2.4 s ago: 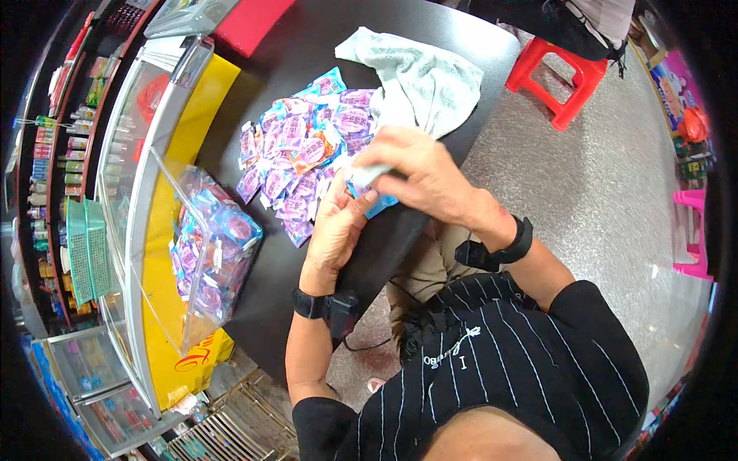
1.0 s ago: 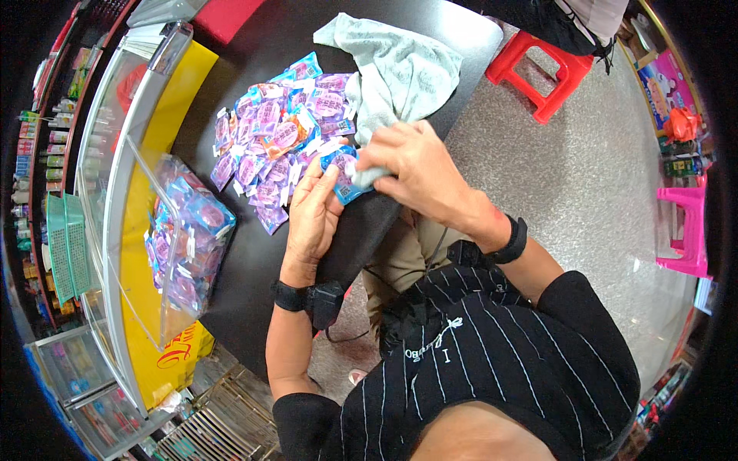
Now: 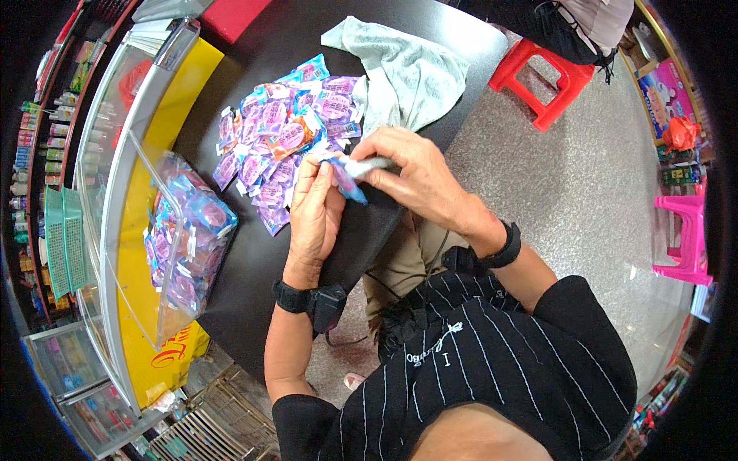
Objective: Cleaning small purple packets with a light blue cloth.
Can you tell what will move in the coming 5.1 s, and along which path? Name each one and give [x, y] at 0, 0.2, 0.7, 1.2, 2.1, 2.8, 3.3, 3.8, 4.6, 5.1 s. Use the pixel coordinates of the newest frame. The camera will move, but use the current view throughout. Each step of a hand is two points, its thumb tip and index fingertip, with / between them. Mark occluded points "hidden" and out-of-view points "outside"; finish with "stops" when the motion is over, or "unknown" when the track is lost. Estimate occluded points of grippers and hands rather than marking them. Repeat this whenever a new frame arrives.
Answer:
blue and purple packet: [345, 179] [339, 184] [338, 157] [338, 151] [120, 224] hidden hidden hidden hidden hidden
small purple packet: [227, 128] [227, 128] [227, 128] [227, 128] [227, 128] [233, 121] [236, 118] [269, 138] [346, 166] [353, 176]
left hand: [325, 166]/[335, 148] [328, 164]/[332, 144] [303, 161]/[328, 146] [307, 157]/[333, 136] [103, 230]/[108, 202] [230, 114]/[206, 103] [239, 122]/[229, 117] [257, 138]/[263, 129] [343, 195]/[336, 146] [343, 197]/[335, 147]
right hand: [364, 178]/[361, 161] [355, 184]/[350, 167] [352, 189]/[344, 175] [351, 180]/[345, 165] [377, 128]/[384, 118] [378, 130]/[382, 117] [378, 131]/[385, 119] [380, 130]/[387, 119] [362, 183]/[353, 170] [361, 170]/[356, 155]

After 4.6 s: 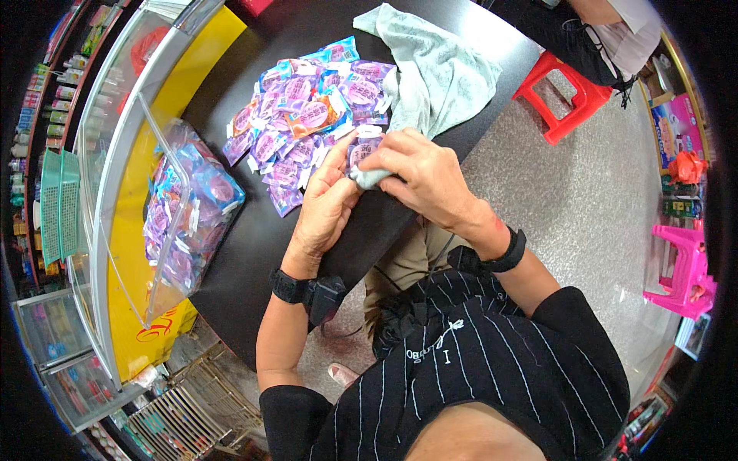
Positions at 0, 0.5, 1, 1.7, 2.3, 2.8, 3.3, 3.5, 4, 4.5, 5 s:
small purple packet: [363, 153] [369, 165] [367, 160] [407, 83] [345, 159] [352, 164] [357, 168] [353, 167] [105, 226] hidden hidden
orange and purple packet: [243, 119] [243, 119] [243, 119] [243, 119] [243, 119] [243, 119] [243, 119] [243, 119] [243, 119] [243, 119] [276, 130]
left hand: [359, 183]/[356, 132] [359, 185]/[355, 133] [360, 182]/[358, 130] [355, 153]/[368, 131] [314, 140]/[351, 121] [319, 144]/[354, 127] [350, 152]/[360, 128] [342, 152]/[358, 123] [107, 207]/[90, 195] [212, 153]/[203, 125] [255, 135]/[251, 110]
right hand: [380, 173]/[374, 159] [382, 160]/[379, 144] [382, 144]/[383, 127] [430, 103]/[432, 89] [382, 170]/[366, 144] [369, 152]/[361, 137] [378, 144]/[372, 126] [409, 118]/[411, 103] [406, 122]/[410, 107] [410, 122]/[412, 106] [413, 123]/[414, 111]

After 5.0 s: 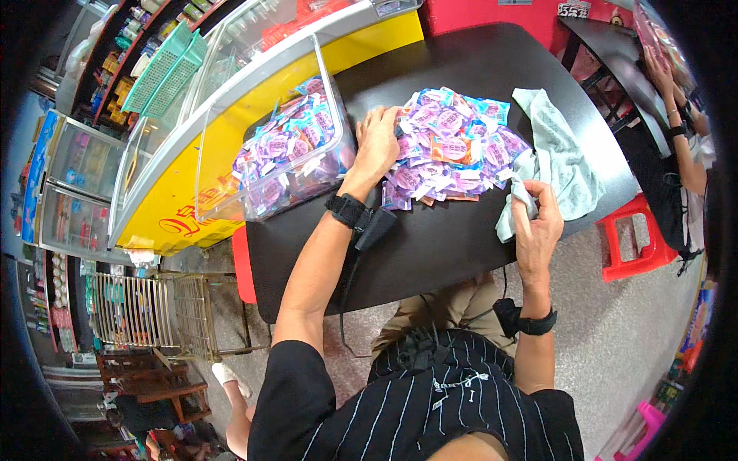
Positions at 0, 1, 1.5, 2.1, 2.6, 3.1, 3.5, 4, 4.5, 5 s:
light blue cloth: [558, 161] [559, 160] [550, 164] [551, 166] [545, 165] [545, 170] [547, 166] [549, 163] stops
orange and purple packet: [416, 141] [457, 196] [470, 212] [460, 231] [465, 211] [469, 191] [465, 195] [475, 204] [481, 219] [506, 192]
left hand: [388, 132]/[396, 110] [460, 189]/[476, 173] [456, 184]/[484, 182] [457, 183]/[485, 182] [450, 180]/[486, 182] [453, 177]/[480, 165] [453, 179]/[485, 175] [464, 193]/[488, 186] [470, 199]/[490, 202] [457, 180]/[492, 192]
right hand: [519, 198]/[525, 189] [516, 205]/[521, 193] [485, 208]/[489, 190] [473, 203]/[477, 186] [470, 230]/[473, 203] [462, 235]/[465, 214] [479, 213]/[483, 193] [492, 200]/[498, 185] [500, 202]/[500, 190] [518, 204]/[525, 196]

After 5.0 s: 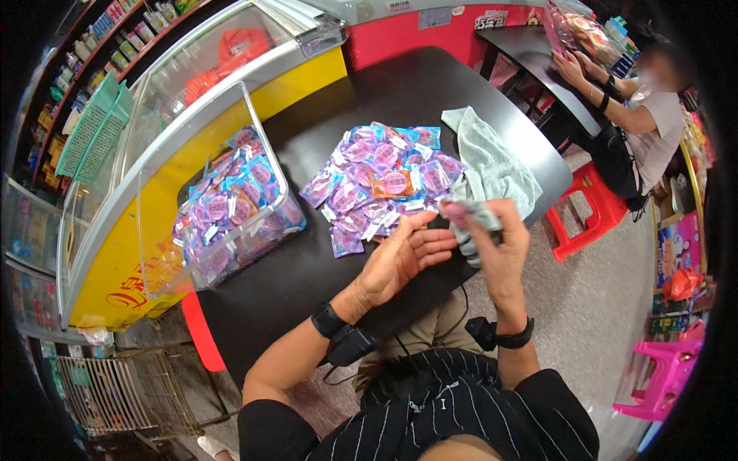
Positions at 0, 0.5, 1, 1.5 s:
orange and purple packet: [454, 213] [419, 245] [417, 237] [407, 236]
left hand: [403, 211]/[437, 214] [407, 217]/[436, 210] [406, 211]/[426, 202] [389, 208]/[419, 194]
right hand: [468, 221]/[474, 212] [438, 234]/[433, 214] [460, 204]/[462, 187] [491, 215]/[492, 185]

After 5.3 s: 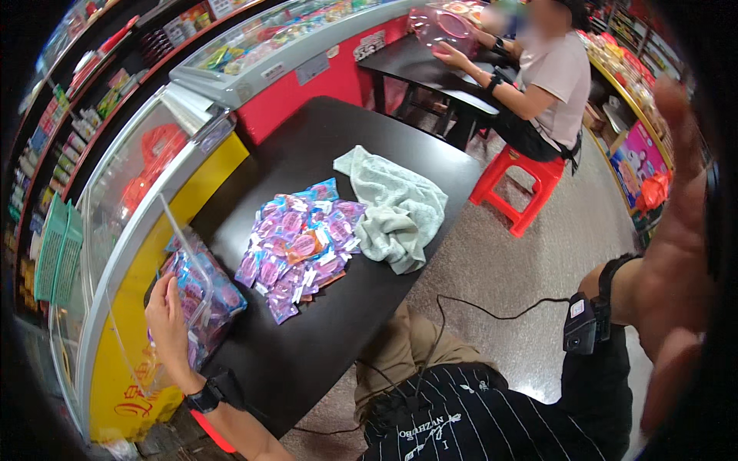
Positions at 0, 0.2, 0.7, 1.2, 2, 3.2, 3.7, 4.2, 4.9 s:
light blue cloth: [398, 210] [398, 210] [398, 210] [394, 191] [391, 212] [425, 83] [412, 181] [404, 184] [396, 201]
orange and purple packet: [303, 245] [303, 245] [309, 244] [314, 243] [321, 257] [333, 254] [329, 255] [332, 247] [338, 245]
left hand: [178, 274]/[177, 270] [162, 291]/[159, 282] [321, 263]/[318, 239] [302, 260]/[309, 239] [311, 249]/[325, 247] [320, 249]/[334, 246] [316, 249]/[331, 245] [327, 253]/[333, 236] [345, 266]/[343, 235]

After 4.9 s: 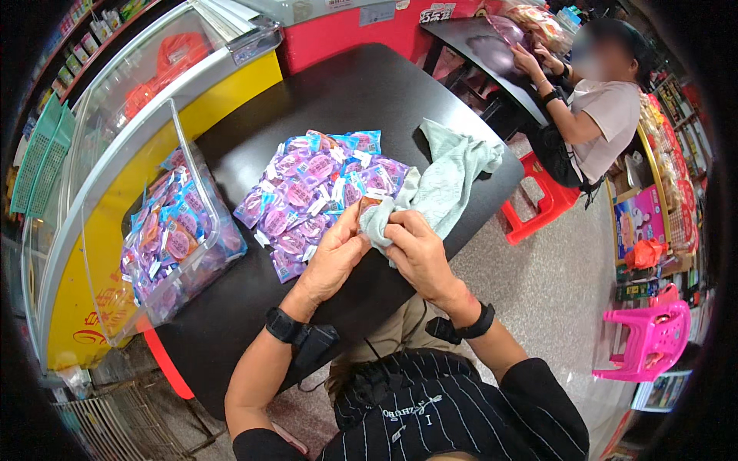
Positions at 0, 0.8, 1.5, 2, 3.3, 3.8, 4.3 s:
orange and purple packet: [369, 207] [384, 229] [411, 218] hidden [126, 199] hidden hidden
left hand: [373, 234]/[376, 198] [382, 243]/[392, 214] [368, 221]/[394, 218] [341, 207]/[374, 198] [112, 193]/[113, 158] [337, 222]/[344, 182] [398, 223]/[413, 197]
right hand: [389, 243]/[388, 226] [406, 209]/[410, 201] [424, 227]/[428, 208] [379, 257]/[369, 239] [430, 210]/[433, 206] [422, 217]/[425, 207] [437, 221]/[429, 208]

